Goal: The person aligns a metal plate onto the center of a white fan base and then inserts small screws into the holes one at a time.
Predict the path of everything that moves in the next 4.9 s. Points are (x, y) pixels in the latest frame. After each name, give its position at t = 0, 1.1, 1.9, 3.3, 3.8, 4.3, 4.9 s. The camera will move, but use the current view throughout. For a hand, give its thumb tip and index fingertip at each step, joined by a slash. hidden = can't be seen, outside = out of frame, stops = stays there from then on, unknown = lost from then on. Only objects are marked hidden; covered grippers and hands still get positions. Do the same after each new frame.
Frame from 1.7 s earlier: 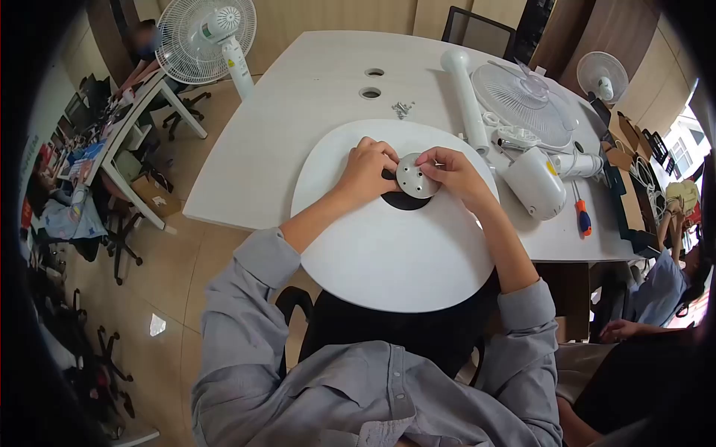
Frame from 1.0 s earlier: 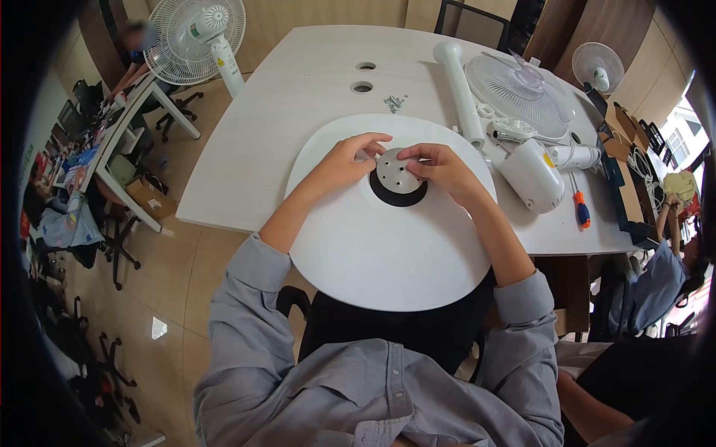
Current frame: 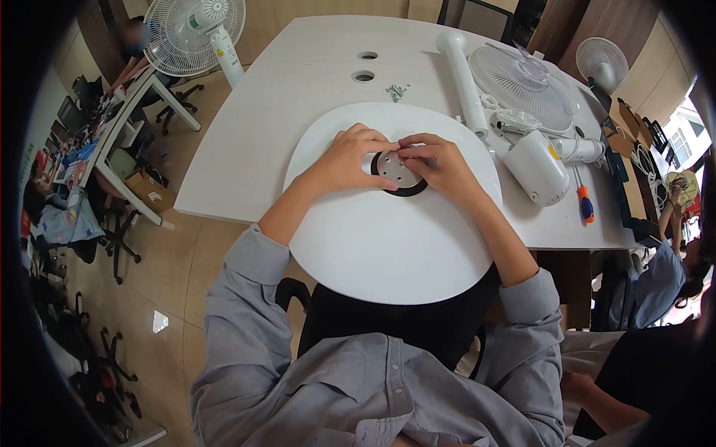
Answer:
right hand: (407, 164)/(399, 153) (408, 185)/(407, 153) (415, 162)/(413, 146) (419, 153)/(414, 150) stops

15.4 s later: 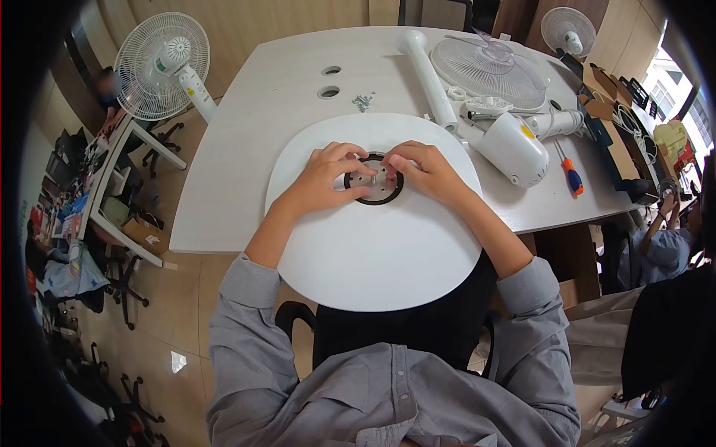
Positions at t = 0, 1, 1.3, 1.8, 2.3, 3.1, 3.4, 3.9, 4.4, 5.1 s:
left hand: (364, 196)/(369, 179) (366, 196)/(369, 180) (363, 191)/(368, 180) (357, 183)/(367, 178) (363, 182)/(369, 176) (376, 177)/(368, 174) stops
right hand: (391, 159)/(386, 167) (388, 166)/(386, 177) (392, 159)/(384, 169) (386, 160)/(380, 166) (385, 169)/(381, 163) (388, 174)/(378, 159) (393, 167)/(383, 158) (389, 159)/(382, 156) (388, 159)/(384, 159) (382, 170)/(377, 166)

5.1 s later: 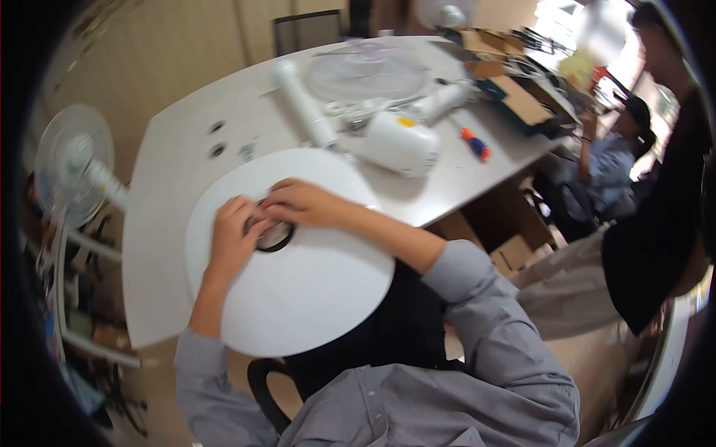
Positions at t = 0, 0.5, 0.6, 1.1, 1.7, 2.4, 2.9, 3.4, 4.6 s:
round metal plate with holes: (270, 227) (271, 224) (270, 224) (271, 224) (276, 214) stops
left hand: (267, 225)/(257, 221) (268, 222)/(259, 218) (268, 222)/(258, 218) (268, 220)/(259, 218) (272, 211)/(266, 209) stops
right hand: (270, 214)/(267, 210) (272, 213)/(272, 210) (273, 212)/(273, 209) (271, 217)/(271, 211) (281, 212)/(272, 198) (282, 210)/(276, 199) (282, 200)/(282, 198) stops

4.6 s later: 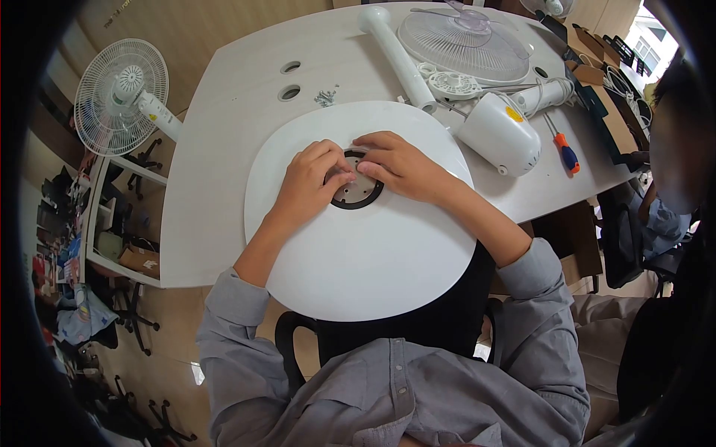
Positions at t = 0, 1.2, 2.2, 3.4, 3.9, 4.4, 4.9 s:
right hand: (362, 167)/(362, 165) (363, 164)/(365, 166) (367, 165)/(360, 163) (368, 170)/(357, 156) (365, 171)/(358, 160) (369, 174)/(363, 165) (362, 183)/(351, 169)

